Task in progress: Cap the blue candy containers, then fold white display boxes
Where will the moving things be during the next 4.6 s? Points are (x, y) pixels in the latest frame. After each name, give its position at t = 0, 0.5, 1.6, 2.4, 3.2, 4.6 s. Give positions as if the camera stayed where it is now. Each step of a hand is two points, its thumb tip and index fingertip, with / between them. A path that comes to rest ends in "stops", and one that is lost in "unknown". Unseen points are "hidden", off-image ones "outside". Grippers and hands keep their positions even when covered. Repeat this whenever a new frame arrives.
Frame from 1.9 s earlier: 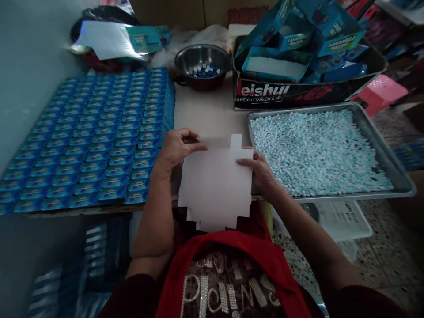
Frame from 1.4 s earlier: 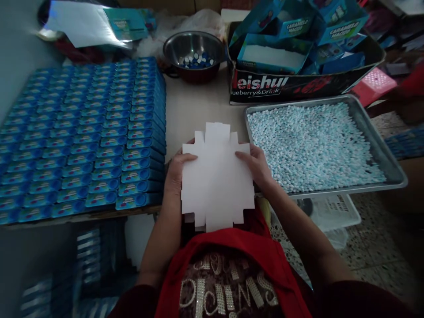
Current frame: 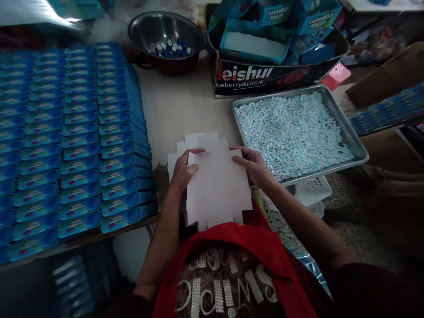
white and teal display box: (217, 183) (216, 191) (214, 186) (217, 189) (212, 152) (217, 198)
left hand: (197, 169)/(204, 153) (198, 172)/(200, 156) (200, 159)/(197, 152) (194, 156)/(191, 147) (181, 145)/(170, 145) (202, 168)/(202, 169)
right hand: (233, 160)/(230, 152) (223, 159)/(215, 158) (212, 152)/(207, 148) (199, 153)/(202, 151) (203, 130)/(205, 112) (227, 174)/(220, 159)

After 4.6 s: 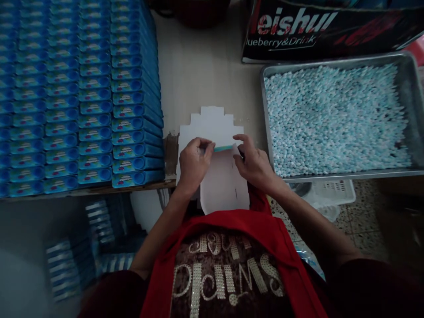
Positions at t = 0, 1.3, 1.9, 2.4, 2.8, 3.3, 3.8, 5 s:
white and teal display box: (223, 178) (227, 165) (221, 152) (219, 151) (231, 161) (215, 155) (211, 151) outside
white and teal display box: (211, 128) (211, 128) (211, 128) (211, 128) (211, 128) (211, 128) (211, 128) (212, 160)
left hand: (213, 144)/(212, 146) (204, 177)/(203, 163) (220, 154)/(214, 154) (217, 163)/(208, 163) (203, 156)/(212, 164) (208, 164)/(206, 165) (213, 169)/(208, 166) (217, 129)/(210, 104)
right hand: (239, 155)/(234, 137) (192, 135)/(199, 135) (236, 173)/(229, 165) (223, 164)/(226, 164) (251, 156)/(227, 154) (224, 161)/(215, 158) (225, 162)/(221, 159) (282, 35)/(282, 16)

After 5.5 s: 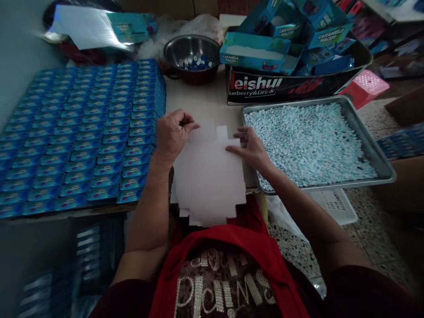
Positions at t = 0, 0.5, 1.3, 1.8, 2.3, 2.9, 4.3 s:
left hand: (199, 125)/(193, 125) (194, 160)/(197, 149) (202, 161)/(205, 153) (206, 147)/(204, 146) (208, 147)/(206, 152) (211, 153)/(212, 152) (208, 155)/(209, 156)
right hand: (226, 148)/(233, 132) (236, 153)/(237, 146) (225, 160)/(220, 159) (227, 154)/(221, 157) (229, 157)/(225, 142) (226, 154)/(220, 142) (216, 153)/(218, 155)

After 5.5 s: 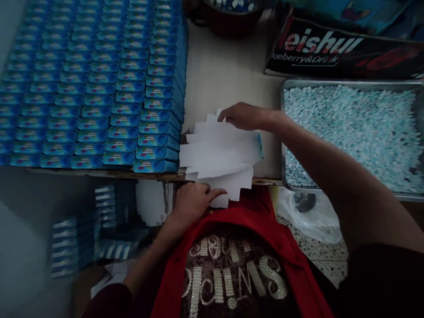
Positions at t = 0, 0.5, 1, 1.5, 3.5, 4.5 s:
white and teal display box: (222, 148) (231, 163) (236, 171) (237, 172) (242, 169) (235, 182)
right hand: (224, 116)/(224, 114) (251, 150)/(245, 142) (252, 157)/(244, 141) (250, 150)/(242, 144) (215, 140)/(209, 143) unknown

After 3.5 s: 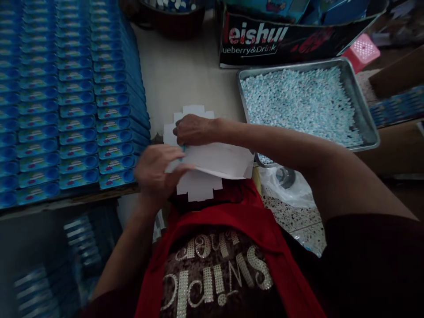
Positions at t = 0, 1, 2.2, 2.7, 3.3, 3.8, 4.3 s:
white and teal display box: (217, 159) (215, 173) (216, 172) (216, 169) (215, 168) (213, 162) (210, 144)
left hand: (191, 157)/(186, 153) (201, 142)/(200, 132) (198, 149)/(200, 142) (193, 143)/(197, 146) (191, 143)/(193, 146) (201, 177)/(197, 170) (213, 152)/(207, 160)

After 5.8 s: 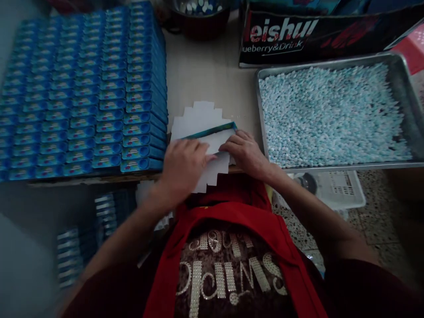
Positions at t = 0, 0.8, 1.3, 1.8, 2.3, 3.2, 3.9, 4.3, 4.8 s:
white and teal display box: (209, 143) (208, 145) (242, 81) outside outside outside outside outside hidden
white and teal display box: (202, 122) (202, 122) (202, 122) (204, 154) (212, 151) (220, 157) (216, 154) (218, 160) (227, 156)
left hand: (211, 149)/(210, 145) (207, 157)/(203, 160) (190, 126)/(170, 114) (210, 125)/(205, 106) (207, 90)/(196, 83) (202, 126)/(198, 126) (193, 137)/(206, 127) (196, 136)/(203, 126) (203, 119)/(212, 117)
right hand: (226, 147)/(218, 150) (212, 156)/(216, 153) (261, 94)/(247, 95) (261, 31)/(259, 25) (233, 120)/(238, 106) (224, 121)/(231, 109) (243, 126)/(250, 110) (229, 133)/(227, 131) (236, 122)/(228, 121)

